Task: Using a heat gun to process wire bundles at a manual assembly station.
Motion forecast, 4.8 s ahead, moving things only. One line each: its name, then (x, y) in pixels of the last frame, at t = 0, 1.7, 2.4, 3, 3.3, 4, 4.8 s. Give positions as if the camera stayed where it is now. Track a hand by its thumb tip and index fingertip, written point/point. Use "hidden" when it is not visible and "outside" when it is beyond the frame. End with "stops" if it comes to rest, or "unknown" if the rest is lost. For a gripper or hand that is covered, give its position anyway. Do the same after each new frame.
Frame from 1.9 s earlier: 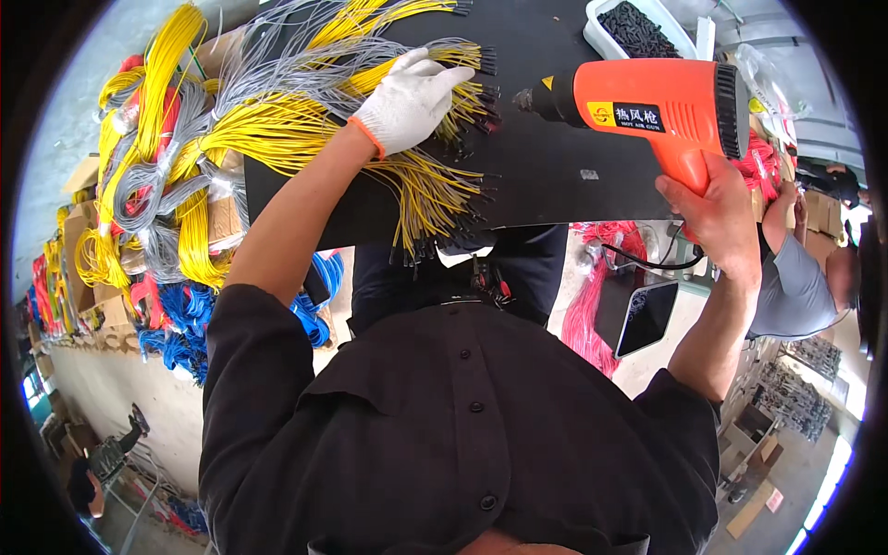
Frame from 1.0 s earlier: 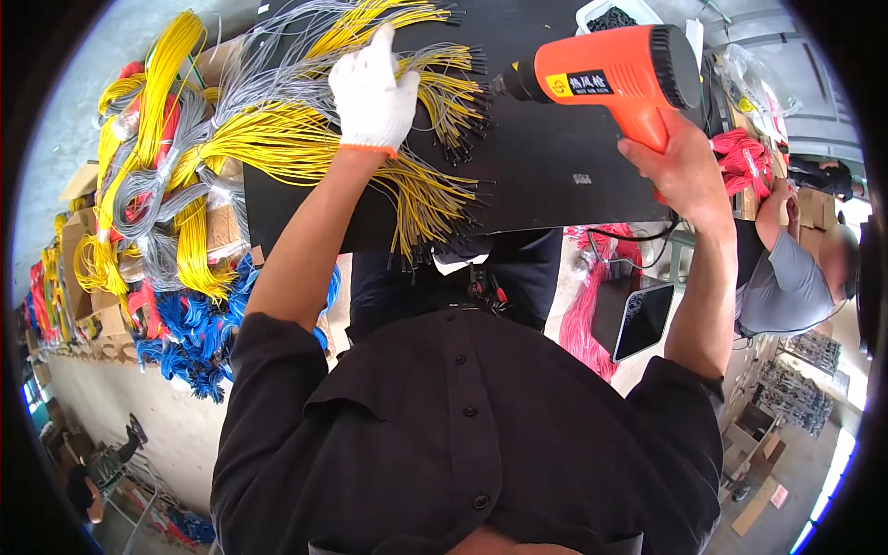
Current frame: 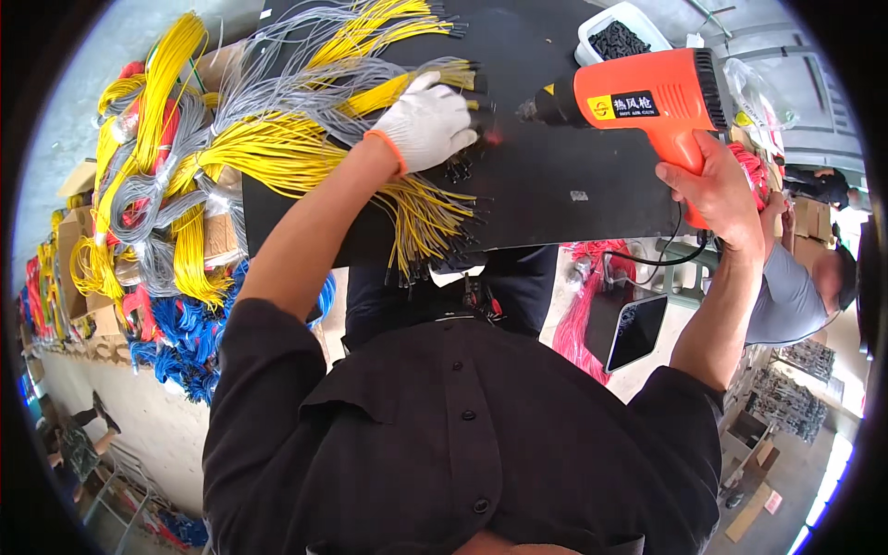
orange heat gun: (648, 97) (598, 39) (617, 52) (635, 77) (620, 62) (610, 65) (606, 52)
yellow and grey wire bundle: (316, 118) (269, 123) (269, 123) (269, 123) (269, 123) (320, 106) (320, 104)
left hand: (467, 130)/(461, 121) (279, 210)/(288, 212) (222, 183)/(194, 142) unknown
right hand: (659, 173)/(666, 156) (625, 102)/(636, 90) (637, 120)/(644, 102) (634, 142)/(649, 105) (623, 126)/(638, 93) (623, 133)/(639, 108) (618, 117)/(634, 96)

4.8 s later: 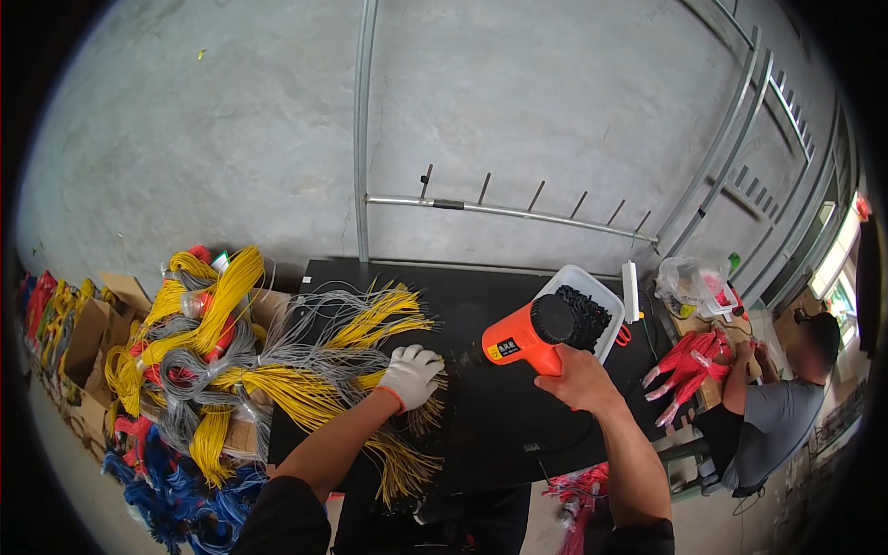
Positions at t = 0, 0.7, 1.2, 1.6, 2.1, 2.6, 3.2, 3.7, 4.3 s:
orange heat gun: (527, 334) (499, 318) (490, 321) (502, 342) (491, 286) (480, 273) (499, 255) (491, 271) (492, 282)
left hand: (433, 380)/(440, 367) (416, 387)/(407, 390) (329, 454)/(325, 455) (329, 453)/(327, 452) (331, 456)/(328, 455) (330, 458)/(328, 459) (398, 342)/(395, 320) (416, 353)/(418, 340) (421, 356)/(423, 340)
right hand: (539, 382)/(553, 360) (519, 359)/(532, 340) (513, 360)/(526, 339) (528, 383)/(536, 359) (511, 330)/(522, 311) (501, 312)/(510, 296) (521, 299)/(529, 289) (512, 313)/(520, 295) (511, 323)/(521, 304)

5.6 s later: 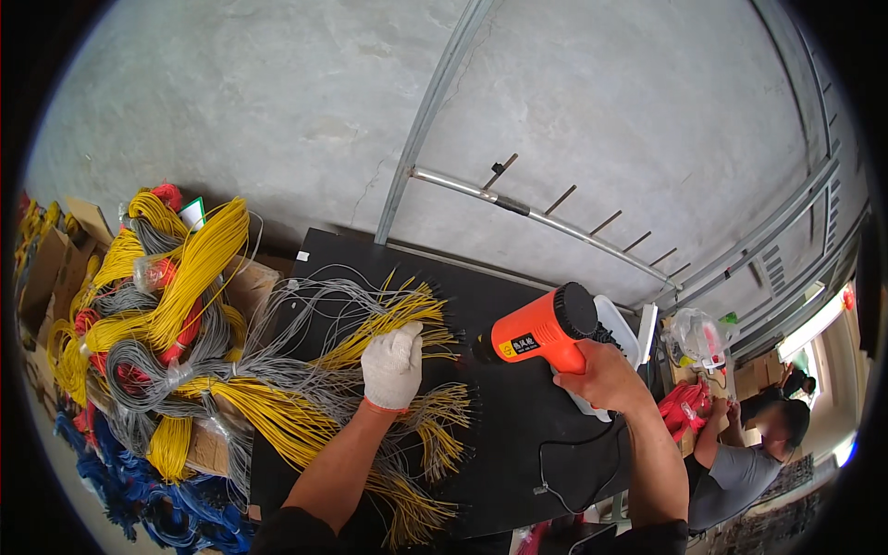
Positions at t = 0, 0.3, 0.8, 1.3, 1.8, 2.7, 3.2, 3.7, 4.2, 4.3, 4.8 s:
orange heat gun: (541, 329) (547, 307) (532, 276) (530, 276) (532, 285) (549, 285) (554, 289) (537, 287) (519, 270) (520, 270) (527, 297)
yellow and grey wire bundle: (322, 391) (322, 390) (319, 387) (319, 387) (319, 387) (315, 383) (311, 382) (303, 386) stops
left hand: (415, 344)/(418, 329) (428, 346)/(430, 329) (411, 337)/(411, 336) (378, 322)/(380, 316) (399, 316)/(408, 294) (421, 330)/(430, 323) (415, 331)/(420, 319) (393, 290)/(396, 265) (376, 280)/(376, 254) (375, 279)/(372, 252) (399, 288)/(404, 273)
right hand: (561, 380)/(569, 359) (562, 363)/(573, 344) (547, 330)/(559, 310) (548, 329)/(556, 314) (550, 338)/(559, 323) (561, 341)/(570, 319) (566, 346)/(573, 323) (552, 340)/(562, 320) (538, 321)/(547, 307) (537, 323)/(547, 308) (548, 352)/(556, 338)

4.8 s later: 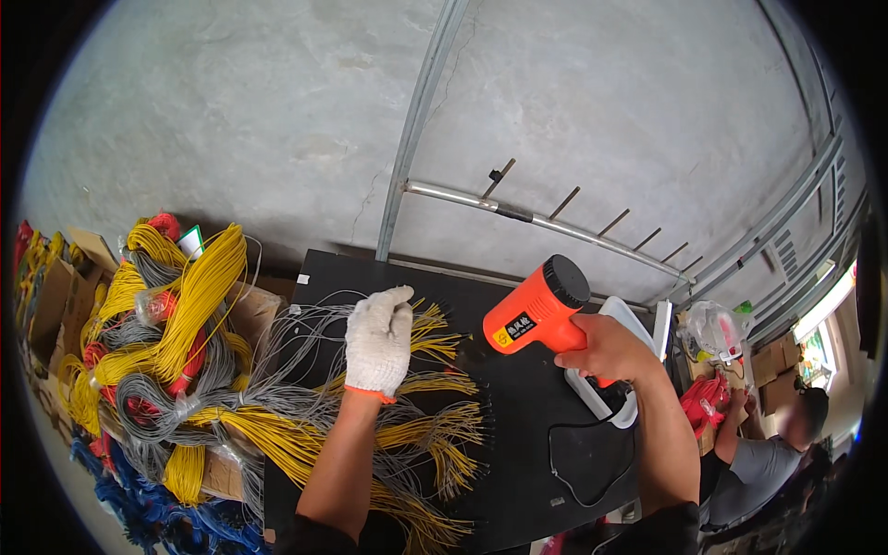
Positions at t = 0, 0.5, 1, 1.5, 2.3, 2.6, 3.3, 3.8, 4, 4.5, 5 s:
orange heat gun: (536, 309) (530, 265) (525, 262) (516, 254) (512, 265) (525, 266) (508, 259) (491, 251) (476, 240) (463, 236) (463, 238)
left hand: (402, 309)/(406, 293) (374, 297)/(372, 276) (360, 294)/(355, 272) (359, 295)/(356, 275) (424, 340)/(425, 322) (441, 343)/(437, 332) (420, 336)/(417, 330) (410, 334)/(399, 325) stops
right hand: (560, 365)/(568, 349) (547, 319)/(557, 306) (548, 316)/(560, 305) (539, 307)/(552, 294) (538, 318)/(549, 302) (548, 317)/(559, 300) (530, 310)/(543, 293) (514, 301)/(528, 285) (495, 292)/(513, 277) (487, 287)/(503, 272) (487, 288)/(502, 270)

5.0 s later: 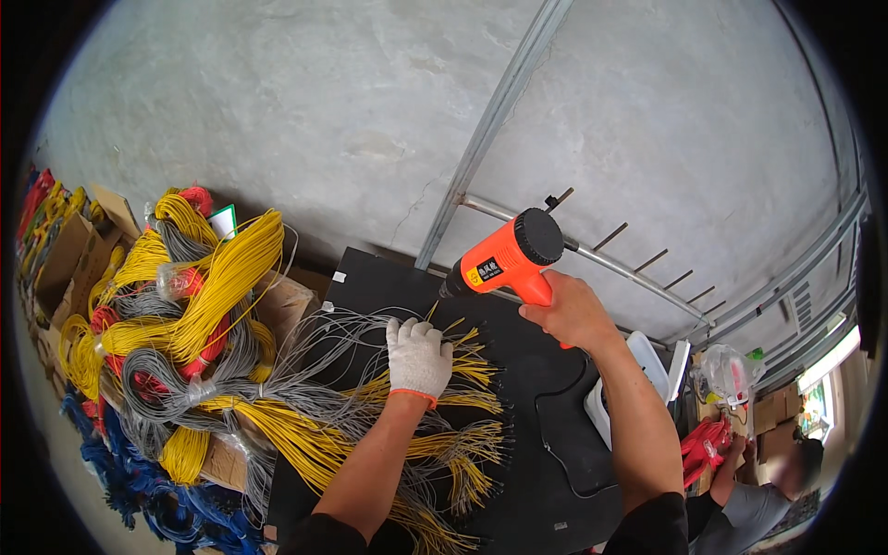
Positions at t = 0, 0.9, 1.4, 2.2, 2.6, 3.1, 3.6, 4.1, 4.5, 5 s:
orange heat gun: (508, 258) (537, 277) (555, 286) (552, 286) (558, 290) (586, 324) (581, 330) (597, 371) (612, 395) (605, 415)
yellow and grey wire bundle: (333, 411) (337, 409) (336, 409) (338, 408) (341, 408) (340, 409) (341, 410) (338, 411) (353, 409) (349, 408)
left hand: (444, 343)/(434, 338) (454, 351)/(451, 346) (456, 355)/(452, 339) (457, 360)/(452, 341) (450, 356)/(449, 339) (458, 355)/(460, 350) (454, 357)/(458, 335) (461, 386)/(465, 345) (481, 398)/(485, 343) (479, 400)/(480, 342)
right hand: (526, 311)/(542, 295) (554, 329)/(569, 316) (573, 341)/(586, 326) (564, 338)/(579, 324) (569, 344)/(582, 325) (596, 378)/(605, 359) (587, 384)/(602, 361) (617, 423)/(624, 403) (617, 448)/(630, 428) (607, 468)/(622, 444)

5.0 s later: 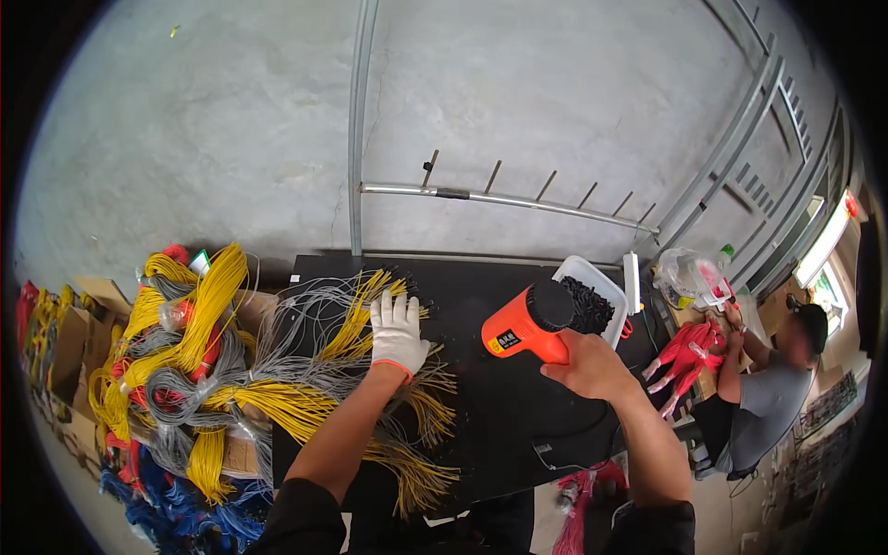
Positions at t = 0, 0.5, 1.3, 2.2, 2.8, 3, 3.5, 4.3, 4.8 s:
orange heat gun: (527, 323) (532, 360) (541, 394) (541, 395) (587, 405) (595, 388) (560, 363) (600, 450) (574, 457)
left hand: (434, 348)/(417, 297) (424, 371)/(410, 317) (439, 390)/(431, 334) (442, 396)/(433, 342) (432, 398)/(437, 374) (430, 347)/(423, 341) (435, 357)/(426, 342) (394, 506)/(424, 467) (399, 402)/(409, 396)
right hand: (547, 371)/(558, 347) (556, 410)/(566, 385) (557, 448)/(568, 419) (560, 449)/(576, 423) (596, 456)/(606, 438) (594, 442)/(606, 425) (563, 418)/(580, 395) (598, 497)/(606, 488) (552, 509)/(563, 496)

